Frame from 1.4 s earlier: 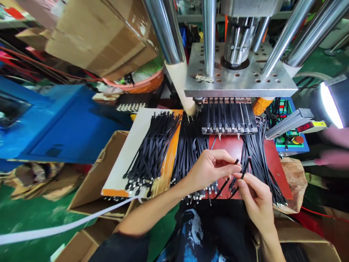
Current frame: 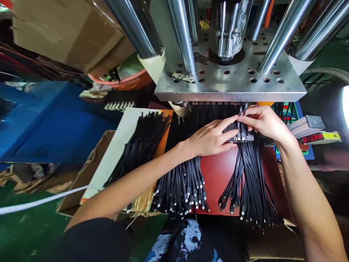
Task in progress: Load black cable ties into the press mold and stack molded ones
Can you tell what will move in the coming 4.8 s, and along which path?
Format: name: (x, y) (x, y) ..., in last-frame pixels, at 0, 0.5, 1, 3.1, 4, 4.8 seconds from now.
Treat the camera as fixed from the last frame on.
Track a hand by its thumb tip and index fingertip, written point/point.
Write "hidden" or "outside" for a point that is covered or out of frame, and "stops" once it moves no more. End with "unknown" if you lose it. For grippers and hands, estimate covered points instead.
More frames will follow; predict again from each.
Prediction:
left hand: (235, 141)/(241, 131) (240, 151)/(244, 134) (250, 146)/(246, 127) (181, 208)/(183, 215) (145, 199)/(151, 200) (149, 196)/(154, 197)
right hand: (235, 117)/(241, 125) (241, 115)/(243, 107) (252, 118)/(243, 105) (235, 221)/(233, 220) (227, 133)/(221, 120) (225, 136)/(221, 124)

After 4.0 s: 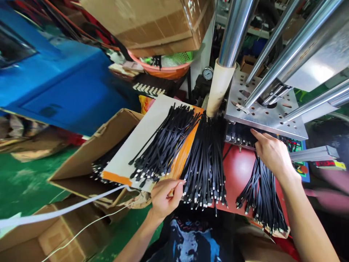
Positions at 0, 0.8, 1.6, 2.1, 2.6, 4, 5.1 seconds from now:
single black flat cable: hidden hidden hidden hidden hidden (101, 144) (153, 143)
left hand: (179, 182)/(184, 184) (181, 181)/(185, 182) (165, 172)/(169, 175) (156, 135)/(163, 134) (153, 131)/(155, 132) (90, 136)/(90, 137) (157, 134)/(161, 132)

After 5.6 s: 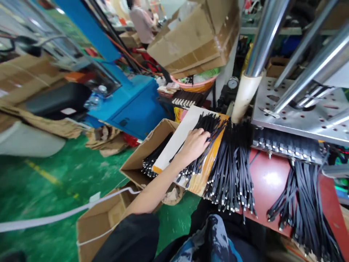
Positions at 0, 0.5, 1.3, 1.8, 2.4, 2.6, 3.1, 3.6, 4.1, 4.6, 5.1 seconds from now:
batch of molded black cables: (286, 144) (286, 144) (286, 144) (278, 136) (316, 222) (298, 233) (276, 224) (256, 234) (205, 147) (200, 147) hidden
black plastic mold runner: hidden hidden hidden hidden (345, 228) (310, 213) hidden hidden hidden hidden hidden
left hand: (209, 142)/(210, 139) (234, 168)/(234, 163) (224, 177)/(227, 177) (230, 190)/(234, 192) (271, 226)/(289, 209) outside (291, 254)/outside outside (186, 177)/(191, 163) (186, 181)/(183, 168) (258, 190)/(260, 195)

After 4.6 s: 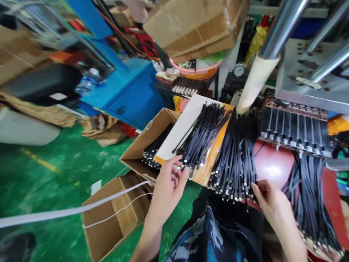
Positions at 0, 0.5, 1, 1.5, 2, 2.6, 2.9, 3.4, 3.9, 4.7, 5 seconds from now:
small bunch of black cables: hidden (263, 181) (280, 180) (296, 207) (280, 196) (287, 193) (286, 192) (284, 190) (284, 191) (276, 124) (273, 120)
left hand: (190, 171)/(187, 158) (266, 181)/(266, 185) (292, 199)/(280, 198) (297, 220)/(292, 232) (309, 195)/(301, 201) (309, 188)/(301, 189) (311, 188)/(302, 188) (308, 184)/(296, 186) (309, 187)/(295, 188) (268, 127)/(277, 120) (263, 138)/(271, 133)
right hand: (255, 183)/(259, 188) (260, 210)/(262, 223) (294, 202)/(291, 216) (297, 199)/(281, 197) (288, 202)/(276, 197) (284, 191)/(271, 184) (281, 191)/(274, 186) (282, 188)/(272, 189) (278, 183)/(282, 198) (275, 116)/(279, 125) (274, 115)/(275, 118)

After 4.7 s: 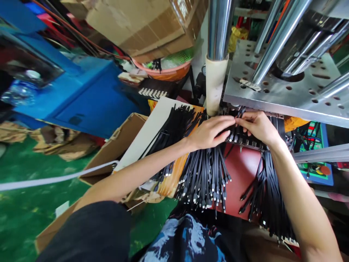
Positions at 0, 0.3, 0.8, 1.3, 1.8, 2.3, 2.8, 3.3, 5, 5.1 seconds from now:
small bunch of black cables: hidden hidden hidden hidden (225, 173) (232, 176) (249, 211) (252, 204) (249, 128) (247, 127)
left hand: (229, 130)/(236, 123) (227, 141)/(234, 136) (236, 149)/(240, 131) (240, 109)/(241, 109) (216, 208)/(221, 202) (236, 197)/(238, 202) (250, 212)/(250, 226) (243, 217)/(235, 232) (242, 110)/(242, 112) (238, 111)/(240, 105)
right hand: (233, 120)/(240, 127) (234, 118)/(237, 120) (248, 133)/(238, 123) (247, 105)/(242, 100) (231, 177)/(232, 176) (245, 192)/(248, 205) (239, 256)/(236, 241) (247, 212)/(242, 213) (255, 137)/(261, 148) (250, 124)/(253, 133)

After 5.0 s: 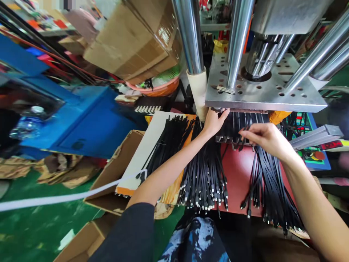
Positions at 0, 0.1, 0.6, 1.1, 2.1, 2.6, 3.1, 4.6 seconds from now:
small bunch of black cables: hidden hidden hidden hidden (224, 175) (223, 177) (240, 199) (246, 131)
left hand: (228, 111)/(228, 114) (224, 113)/(226, 107) (232, 145)/(236, 137) (241, 143)/(240, 127) (214, 227)/(220, 200) (229, 193)/(236, 198) (244, 204)/(255, 219) (237, 115)/(236, 118)
right hand: (239, 133)/(248, 143) (234, 122)/(240, 131) (233, 122)/(235, 118) (248, 131)/(239, 124) (229, 179)/(229, 178) (246, 194)/(250, 205) outside (254, 138)/(260, 147)

